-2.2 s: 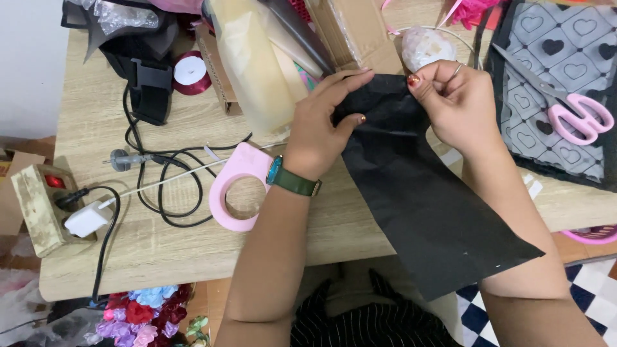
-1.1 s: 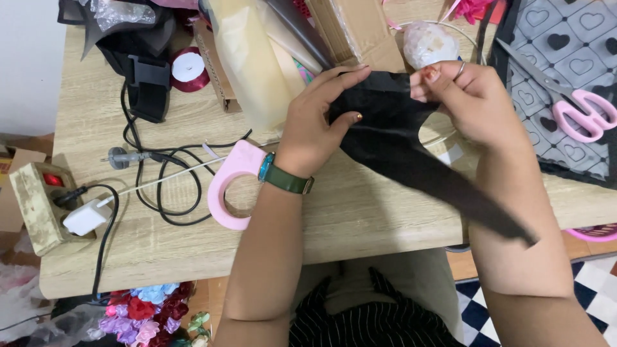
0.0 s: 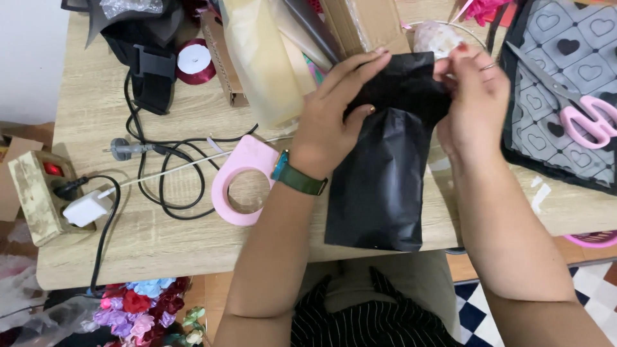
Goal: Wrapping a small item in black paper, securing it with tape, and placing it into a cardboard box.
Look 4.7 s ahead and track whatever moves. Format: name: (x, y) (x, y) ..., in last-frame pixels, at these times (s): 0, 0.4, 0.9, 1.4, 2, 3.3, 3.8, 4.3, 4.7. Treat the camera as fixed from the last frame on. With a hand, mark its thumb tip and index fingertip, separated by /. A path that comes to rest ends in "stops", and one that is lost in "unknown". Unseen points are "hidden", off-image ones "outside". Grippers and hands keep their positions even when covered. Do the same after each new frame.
black wrapping paper with gold print: (384, 154) (391, 161) (408, 160) (396, 89) (428, 159) (407, 131) (462, 133) (507, 111) (479, 136)
pink-handled scissors: (571, 101) (571, 101) (571, 101) (571, 101) (571, 101) (571, 101) (589, 89) (569, 82) (580, 72)
left hand: (377, 97)/(385, 57) (361, 109)/(377, 58) (396, 143)/(381, 70) (365, 93)/(359, 53) (360, 98)/(367, 119) (381, 119)/(386, 96) (435, 157)/(451, 113) (475, 128)/(499, 84) (455, 136)/(470, 113)
right hand: (454, 54)/(453, 61) (446, 60)/(474, 52) (434, 64)/(456, 36) (578, 28)/(543, 53) (457, 83)/(464, 87) outside (563, 103)/(578, 80) (568, 93)/(580, 85) (521, 107)/(576, 89)

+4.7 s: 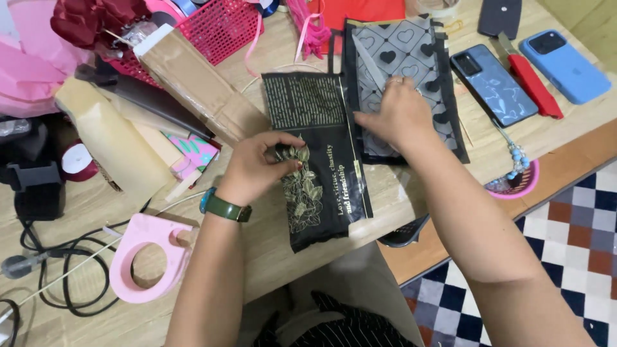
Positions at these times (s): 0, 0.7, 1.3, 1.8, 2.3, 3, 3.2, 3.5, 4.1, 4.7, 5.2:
black wrapping paper with gold print: (316, 156) (359, 98) (307, 115) (292, 109) (291, 111) (298, 100) (337, 98) (402, 75) (373, 114) hidden hidden
pink-handled scissors: (381, 82) (444, 72) (371, 91) (367, 86) (370, 90) (407, 89) (435, 78) (553, 39) (380, 74) (448, 72) (427, 62)
translucent heart-patterned sheet: (405, 72) (433, 100) (397, 72) (396, 71) (392, 74) (394, 68) (420, 68) (493, 55) (409, 52) (400, 82) (399, 83)
left hand: (298, 162)/(303, 140) (331, 116)/(333, 71) (287, 120)/(293, 83) (274, 116)/(278, 79) (274, 118)/(278, 80) (284, 106)/(284, 64) (315, 106)/(318, 64) (385, 79)/(392, 39) (372, 87)/(379, 54) (382, 98)/(354, 81) (377, 104)/(369, 77)
right hand: (357, 118)/(393, 93) (429, 80)/(454, 75) (360, 114)/(378, 106) (363, 117)/(380, 101) (357, 119)/(380, 107) (387, 97)/(402, 102) (409, 86)/(429, 92) (510, 41)/(547, 53) (389, 88)/(391, 80) (439, 76)/(451, 83) (414, 66)/(423, 45)

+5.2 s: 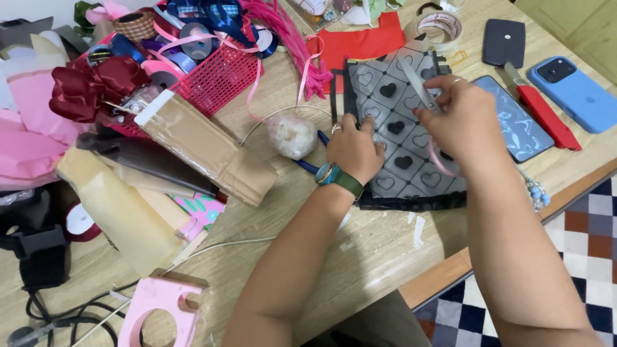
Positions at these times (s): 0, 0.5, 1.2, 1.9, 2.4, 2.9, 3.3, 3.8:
pink-handled scissors: (431, 106) (378, 124) (391, 151) stops
translucent heart-patterned sheet: (403, 125) (378, 148) stops
cardboard bouquet base with dark red roses: (193, 138) (193, 138) (205, 127) (209, 144) (210, 140) (216, 136) (242, 144) (203, 175)
left hand: (380, 144)/(370, 117) (323, 121)/(340, 91) (208, 191)/(160, 165) (200, 193)/(167, 162) (203, 189)/(171, 159) (196, 187)/(165, 154) (188, 199)/(185, 153) (182, 224)/(211, 197)
right hand: (418, 111)/(426, 88) (375, 102)/(371, 95) (233, 166)/(226, 135) (228, 168)/(217, 134) (225, 168)/(217, 135) (238, 164)/(239, 125) (255, 201)/(282, 141) (217, 233)/(243, 159)

